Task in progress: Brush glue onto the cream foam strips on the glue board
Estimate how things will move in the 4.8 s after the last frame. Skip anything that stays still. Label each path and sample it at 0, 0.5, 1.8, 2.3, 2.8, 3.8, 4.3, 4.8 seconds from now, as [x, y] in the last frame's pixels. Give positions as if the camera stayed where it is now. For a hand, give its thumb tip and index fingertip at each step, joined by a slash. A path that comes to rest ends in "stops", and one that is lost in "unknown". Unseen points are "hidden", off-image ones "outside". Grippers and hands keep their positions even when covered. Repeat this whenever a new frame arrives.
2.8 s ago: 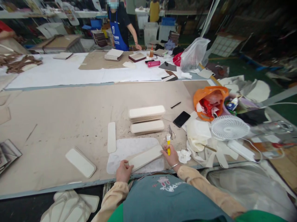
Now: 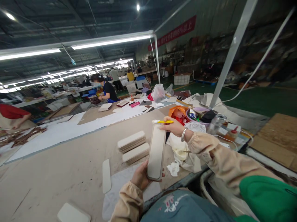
yellow-handled glue brush: [163, 122] [167, 125] [155, 141] [150, 141] [156, 142] [128, 186] [144, 174] [147, 171]
cream foam strip with backing: [157, 152] [158, 152] [140, 155] [136, 151] stops
left hand: [148, 161]/[160, 163] [155, 172]/[158, 168] [126, 161]/[126, 168] [124, 155]/[123, 159] [121, 163]/[119, 163] [127, 207]/[122, 191] stops
right hand: [161, 129]/[165, 123] [164, 130]/[169, 125] [151, 144]/[155, 143] [147, 143]/[150, 143] [154, 144]/[156, 145] [127, 187]/[129, 192] [144, 173]/[145, 178] [147, 171]/[148, 175]

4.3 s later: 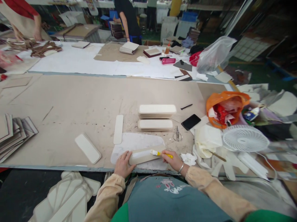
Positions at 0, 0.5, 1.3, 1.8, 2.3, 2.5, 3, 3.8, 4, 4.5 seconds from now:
yellow-handled glue brush: [162, 154] [168, 155] [157, 159] [174, 154] [147, 165] [142, 164] [147, 160] [149, 156] [164, 152] [170, 156]
right hand: [163, 155]/[161, 158] [168, 156]/[167, 159] [157, 160]/[157, 163] [174, 155]/[172, 156] [148, 170]/[148, 170] [141, 166]/[139, 169] [147, 161]/[146, 164] [149, 157]/[147, 158] [164, 152]/[162, 154] [170, 157]/[167, 158]

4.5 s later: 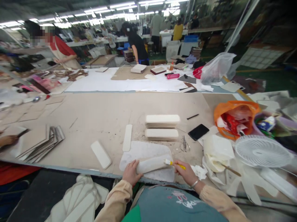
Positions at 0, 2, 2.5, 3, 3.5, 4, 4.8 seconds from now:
yellow-handled glue brush: [174, 164] [207, 164] [193, 170] [182, 160] [175, 154] [175, 154] [178, 153]
cream foam strip: [127, 138] [135, 149] [169, 180] [157, 169] [153, 163] stops
left hand: [140, 175]/[138, 161] [135, 155]/[137, 151] [158, 184]/[160, 180] [142, 173]/[138, 171] [139, 166]/[136, 162] [139, 165]/[136, 163] [141, 164]/[139, 165]
right hand: [175, 165]/[172, 166] [205, 167]/[201, 165] [191, 177]/[195, 177] [178, 165]/[181, 165] [171, 158]/[174, 159] [171, 158]/[173, 158] [173, 159]/[176, 158]

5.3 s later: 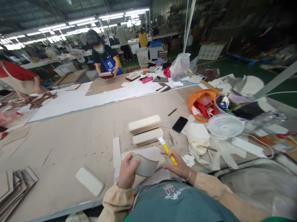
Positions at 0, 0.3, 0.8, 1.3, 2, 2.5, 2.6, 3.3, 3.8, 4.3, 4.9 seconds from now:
yellow-handled glue brush: [168, 151] [174, 152] [192, 151] [197, 151] [197, 149] [191, 146] [191, 145] [188, 143] [181, 140] [169, 130] [167, 125]
beige rounded backing strip: [146, 166] [152, 165] [162, 168] [169, 170] [169, 170] [162, 167] [163, 166] [159, 160] [155, 154] [147, 139] [146, 135]
cream foam strip: [146, 165] [150, 162] [159, 164] [166, 165] [166, 165] [160, 163] [160, 162] [157, 158] [155, 152] [148, 138] [147, 135]
left hand: [140, 159]/[137, 159] [135, 155]/[134, 152] [137, 160]/[135, 155] [136, 161]/[138, 158] [141, 168]/[141, 157] [138, 165]/[138, 156] [139, 164]/[139, 156] [138, 162]/[137, 154] [140, 157]/[141, 153] unknown
right hand: [165, 167]/[170, 159] [171, 167]/[177, 159] [187, 161]/[193, 157] [193, 160]/[199, 156] [192, 158]/[197, 153] [187, 155]/[192, 150] [187, 153]/[192, 149] [183, 150]/[189, 146] [176, 144]/[182, 143] [163, 133]/[168, 132] [161, 128]/[165, 128]

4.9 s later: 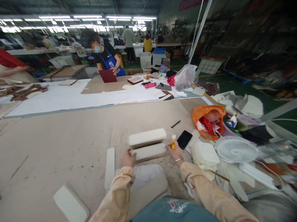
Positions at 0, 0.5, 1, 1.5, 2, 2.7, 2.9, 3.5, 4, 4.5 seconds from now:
yellow-handled glue brush: [174, 142] [179, 172] [149, 198] [140, 204] [162, 189] [142, 212] [141, 211] [170, 187] [154, 197] [164, 185]
left hand: [135, 152]/[131, 150] [129, 210]/[123, 193] outside/[127, 199] [133, 221]/[127, 200] [132, 218]/[128, 199] [133, 221]/[127, 200] [133, 221]/[128, 200] stops
right hand: [167, 145]/[171, 145] [182, 175]/[179, 171] [151, 202]/[151, 203] [140, 207]/[138, 208] [163, 191]/[161, 190] [144, 217]/[141, 218] [142, 215]/[140, 217] [171, 190]/[168, 189] [157, 199]/[154, 198] [166, 187]/[164, 186]

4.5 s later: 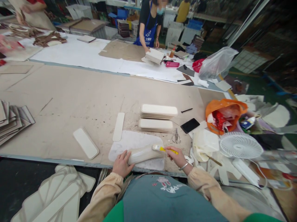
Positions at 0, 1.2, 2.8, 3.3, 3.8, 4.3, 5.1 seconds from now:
yellow-handled glue brush: [165, 149] [158, 152] hidden [195, 156] [196, 152] [195, 154] [197, 161]
cream foam strip: [119, 126] [119, 126] [119, 126] [120, 125] [116, 119] [120, 132] [119, 132]
left hand: [132, 164]/[130, 152] [132, 164]/[130, 152] [121, 138]/[116, 135] [118, 136]/[117, 136] [114, 133]/[116, 133] [116, 146]/[116, 146] [115, 142]/[115, 145]
right hand: [166, 151]/[164, 150] [158, 153]/[156, 152] unknown

